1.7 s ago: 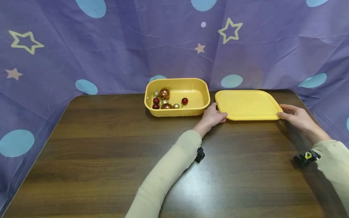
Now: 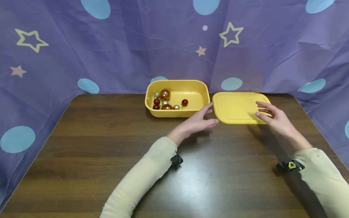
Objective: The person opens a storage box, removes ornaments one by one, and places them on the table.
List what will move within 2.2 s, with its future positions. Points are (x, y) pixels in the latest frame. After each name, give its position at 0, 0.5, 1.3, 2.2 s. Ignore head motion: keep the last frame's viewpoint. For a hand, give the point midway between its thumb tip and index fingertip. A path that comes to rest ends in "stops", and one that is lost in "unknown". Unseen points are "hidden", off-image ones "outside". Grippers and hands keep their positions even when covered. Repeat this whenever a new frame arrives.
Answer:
left hand: (212, 112) (187, 115) (140, 106) (148, 95)
right hand: (253, 108) (228, 113) (211, 110) (190, 105)

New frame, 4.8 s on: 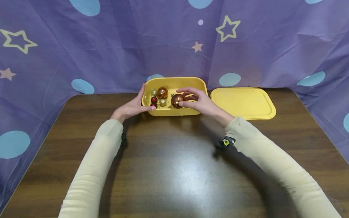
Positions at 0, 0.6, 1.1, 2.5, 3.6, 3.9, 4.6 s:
large copper ball ornament: (178, 101) (179, 119) (179, 132) stops
right hand: (174, 98) (176, 117) (175, 130) (176, 129) (184, 105) (182, 99) (176, 96)

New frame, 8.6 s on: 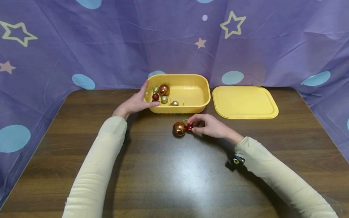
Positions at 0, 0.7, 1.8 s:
right hand: (186, 127) (188, 118) (177, 100)

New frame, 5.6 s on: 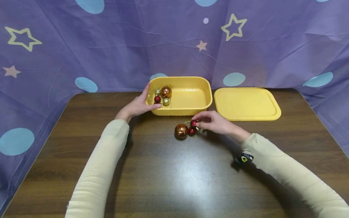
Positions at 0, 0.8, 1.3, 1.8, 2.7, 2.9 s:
small red and gold ornament pair: (195, 125) (197, 128) (199, 129) stops
right hand: (190, 123) (195, 126) (195, 126) (194, 128) (195, 115) (191, 110)

